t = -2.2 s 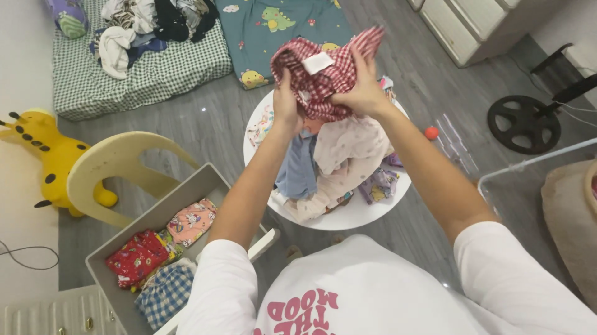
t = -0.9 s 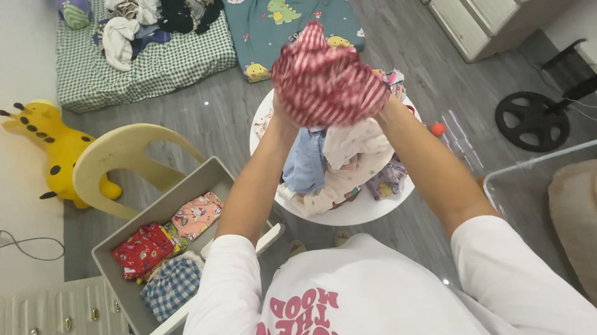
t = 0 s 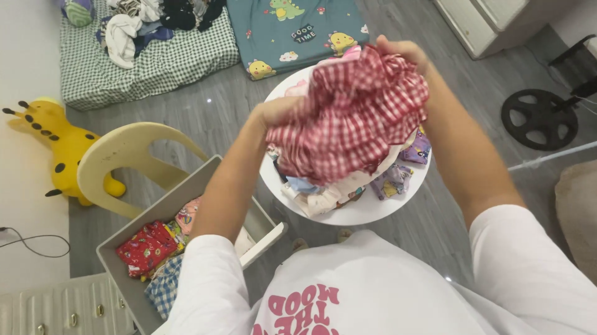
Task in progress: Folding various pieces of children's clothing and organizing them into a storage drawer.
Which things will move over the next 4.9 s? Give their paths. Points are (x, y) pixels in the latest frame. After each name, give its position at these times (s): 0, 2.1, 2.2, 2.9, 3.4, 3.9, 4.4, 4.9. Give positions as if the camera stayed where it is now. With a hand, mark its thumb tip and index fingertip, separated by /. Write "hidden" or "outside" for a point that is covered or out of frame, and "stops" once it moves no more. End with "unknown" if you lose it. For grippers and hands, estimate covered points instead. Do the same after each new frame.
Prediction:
red gingham ruffled skirt: (351, 116) (312, 74) (307, 69) (289, 84) (266, 91) (193, 144) (178, 194) (195, 212)
left hand: (302, 115)/(304, 116) (266, 74)/(290, 44) (256, 62)/(278, 38) (274, 87)/(283, 50) (236, 102)/(234, 73) (170, 168)/(155, 149) (156, 219)/(146, 209) (178, 233)/(167, 226)
right hand: (364, 54)/(357, 77) (351, 19)/(352, 16) (345, 22)/(347, 14) (294, 94)/(301, 20) (306, 94)/(296, 76) (225, 141)/(217, 128) (200, 186)/(190, 170) (210, 206)/(204, 189)

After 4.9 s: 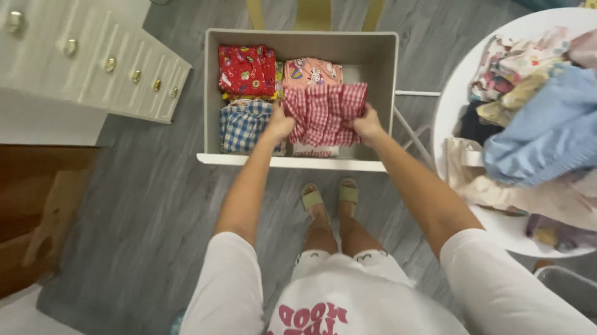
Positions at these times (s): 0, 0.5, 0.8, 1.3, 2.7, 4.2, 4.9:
red gingham ruffled skirt: (324, 114) (334, 108) (337, 98) (347, 96) (335, 153) (345, 165) (345, 165)
folded white garment with pink lettering: (315, 150) (315, 150) (309, 132) (309, 131) (314, 131) (345, 186) (345, 186)
light blue shorts: (550, 128) (550, 128) (550, 128) (550, 128) (550, 128) (550, 128) (458, 147)
left hand: (293, 118)/(286, 100) (306, 130)/(285, 135) (312, 135)/(277, 139) (305, 135)/(299, 134) (302, 146)/(289, 130) (371, 133)/(380, 121) (513, 182)/(538, 149)
right hand: (343, 123)/(351, 100) (347, 117)/(353, 101) (350, 109)/(357, 87) (356, 108)/(366, 88) (327, 137)/(336, 117) (403, 151)/(399, 129) (560, 212)/(585, 163)

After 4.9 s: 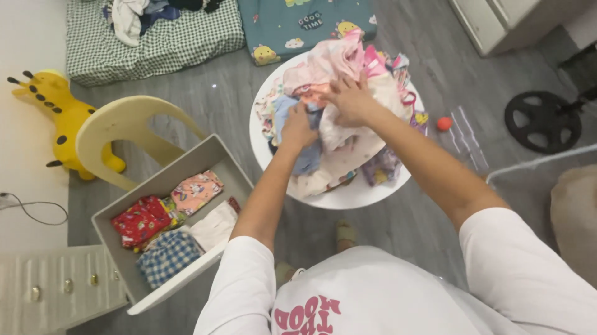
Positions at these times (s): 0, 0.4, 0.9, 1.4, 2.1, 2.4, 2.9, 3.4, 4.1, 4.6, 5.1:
light blue shorts: (298, 135) (302, 132) (280, 80) (299, 80) (348, 32) (347, 34) (327, 63) (342, 32) (324, 31) (330, 47) (329, 55)
left hand: (316, 130)/(307, 106) (308, 117)/(302, 107) (272, 39)/(282, 40) (309, 9)/(314, 23) (312, 56)/(318, 71) (300, 31)/(326, 22) outside/(268, 14) (304, 81)/(300, 70) (327, 71)/(298, 52) (314, 13)/(302, 4) (312, 40)/(323, 2)
right hand: (340, 125)/(318, 96) (351, 118)/(337, 87) (353, 110)/(345, 81) (326, 50)/(322, 36) outside outside (380, 34)/(352, 43) (385, 42)/(391, 23) (374, 46)/(372, 38) (373, 2)/outside outside

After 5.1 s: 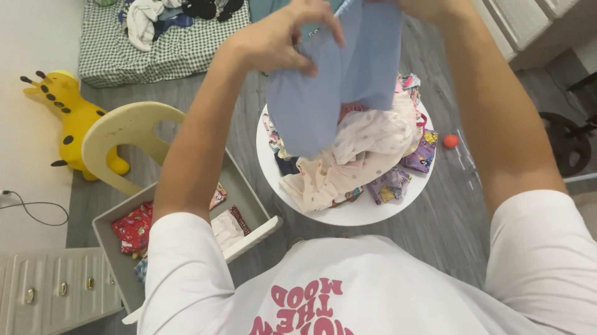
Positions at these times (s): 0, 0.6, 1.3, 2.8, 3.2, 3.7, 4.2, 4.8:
light blue shorts: (336, 74) (310, 74) (302, 79) (285, 93) (215, 128) (166, 175) (95, 223) (144, 210)
left hand: (316, 70)/(329, 31) outside/(299, 14) unknown
right hand: (364, 10)/(368, 5) (295, 59)/(299, 24) (334, 14)/(311, 16) (313, 84)/(313, 61) (253, 127)/(248, 111) (195, 146)/(190, 168) (137, 194)/(119, 217) (162, 201)/(161, 189)

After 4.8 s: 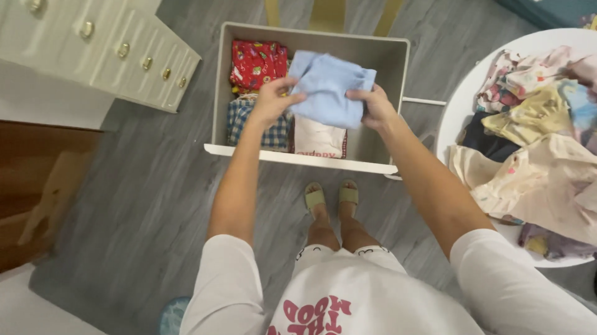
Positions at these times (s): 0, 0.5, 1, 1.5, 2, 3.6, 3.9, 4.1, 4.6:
light blue shorts: (329, 89) (319, 123) (326, 124) (359, 157) stops
cream polka-dot garment: (534, 184) (534, 184) (534, 184) (534, 184) (514, 195) hidden outside outside outside
left hand: (304, 99)/(301, 82) (296, 133)/(304, 129) (305, 119)/(305, 116) (456, 107)/(457, 92) outside outside outside outside outside
right hand: (349, 93)/(347, 75) (333, 129)/(340, 104) (348, 128)/(357, 100) (493, 138)/(512, 105) outside unknown

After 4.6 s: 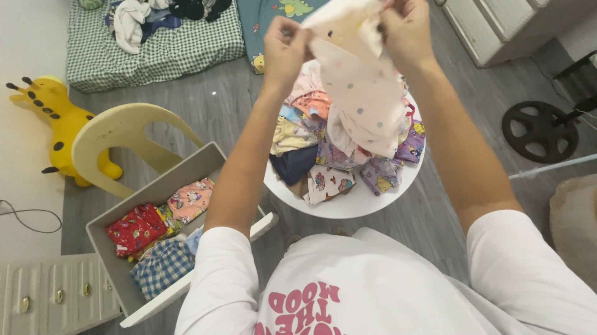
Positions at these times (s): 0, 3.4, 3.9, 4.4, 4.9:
cream polka-dot garment: (359, 79) (377, 80) (363, 80) (360, 94) (360, 88)
left hand: (311, 30)/(308, 31) (340, 26)/(353, 31) (322, 1)/outside (350, 57)/(353, 38) (351, 45)/(339, 35)
right hand: (374, 12)/(377, 10) outside outside/(411, 2) (395, 21)/(400, 4) (396, 27)/(408, 16)

